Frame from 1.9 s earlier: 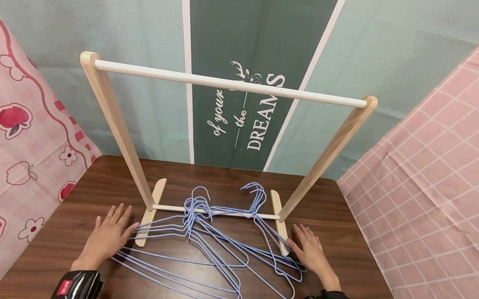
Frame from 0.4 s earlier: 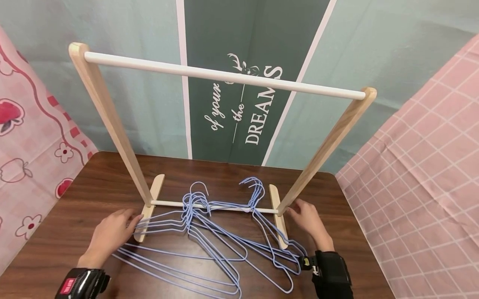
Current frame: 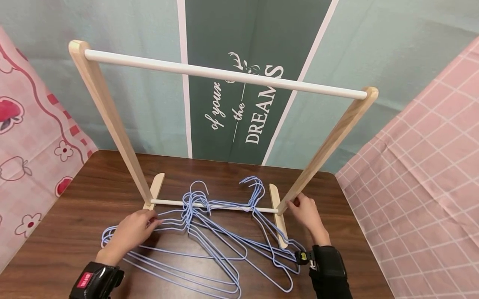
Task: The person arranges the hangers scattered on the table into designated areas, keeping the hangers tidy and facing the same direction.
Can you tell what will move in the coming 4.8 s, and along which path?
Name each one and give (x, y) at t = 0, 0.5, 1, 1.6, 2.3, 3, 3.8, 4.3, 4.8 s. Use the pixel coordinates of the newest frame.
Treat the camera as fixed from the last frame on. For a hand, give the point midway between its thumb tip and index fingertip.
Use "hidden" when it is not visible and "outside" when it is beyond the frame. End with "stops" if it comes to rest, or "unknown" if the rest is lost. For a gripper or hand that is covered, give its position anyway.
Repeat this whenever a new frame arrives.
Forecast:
light blue wire hanger: (180, 248) (180, 248) (180, 248) (177, 248) (174, 248) (169, 246) (163, 246) (157, 240) (142, 233)
left hand: (160, 224) (178, 230) (181, 232) (180, 234) (175, 235) (163, 234) (157, 239) (153, 239) (139, 226)

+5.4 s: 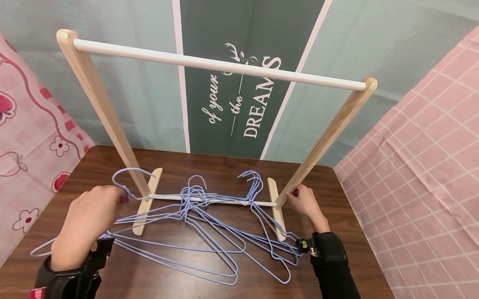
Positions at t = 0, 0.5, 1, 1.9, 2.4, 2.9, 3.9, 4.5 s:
light blue wire hanger: (126, 212) (119, 197) (108, 173) (95, 143) hidden hidden (103, 127) (104, 128)
left hand: (122, 210) (114, 195) (98, 170) (84, 136) unknown

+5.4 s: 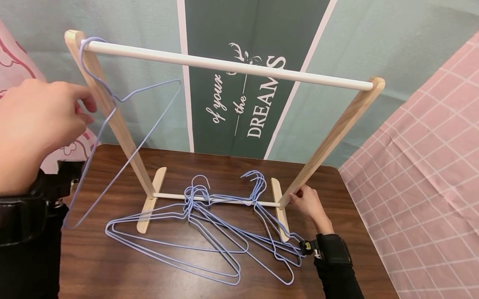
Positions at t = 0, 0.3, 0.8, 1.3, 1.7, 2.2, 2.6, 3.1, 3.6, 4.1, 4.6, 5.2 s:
left hand: (89, 114) (105, 117) (124, 126) (119, 133) (125, 144) (151, 166) (168, 182) (175, 200) (179, 211) (179, 219) stops

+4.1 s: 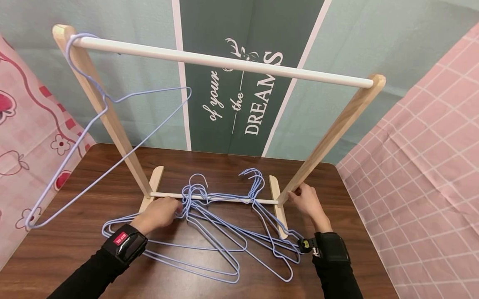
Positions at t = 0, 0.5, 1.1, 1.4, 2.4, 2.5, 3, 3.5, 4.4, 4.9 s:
light blue wire hanger: (180, 236) (180, 236) (177, 238) (175, 237) (173, 234) (172, 234) (169, 235) (166, 228) (157, 216) (152, 207)
left hand: (177, 218) (179, 221) (177, 221) (175, 222) (168, 222) (167, 221) (165, 223) (163, 220) (150, 210) (145, 206)

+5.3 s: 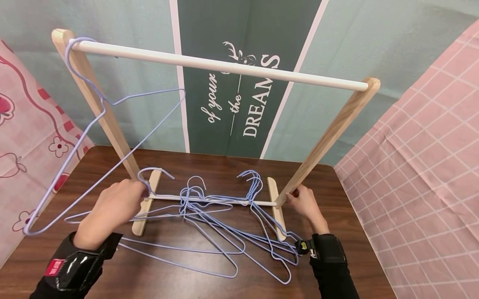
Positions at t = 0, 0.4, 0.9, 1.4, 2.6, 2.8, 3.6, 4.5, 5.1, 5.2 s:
light blue wire hanger: (148, 204) (150, 198) (151, 191) (146, 181) (131, 169) (127, 166) (123, 151) (105, 135) (104, 127) (104, 126)
left hand: (141, 203) (142, 197) (141, 191) (138, 185) (123, 167) (119, 164) (115, 146) (94, 127) (90, 117) (91, 115)

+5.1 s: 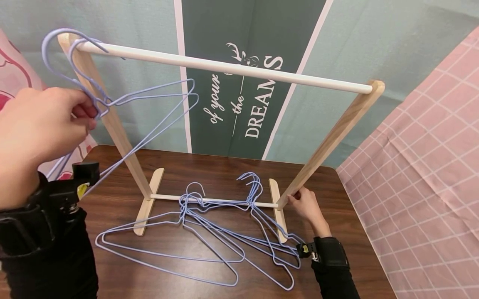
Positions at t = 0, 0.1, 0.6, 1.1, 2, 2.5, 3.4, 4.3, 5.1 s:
light blue wire hanger: (106, 127) (107, 125) (113, 122) (119, 127) (121, 128) stops
left hand: (93, 117) (94, 114) (98, 108) (108, 114) (110, 114) (109, 113) (108, 114) (142, 140) (167, 169)

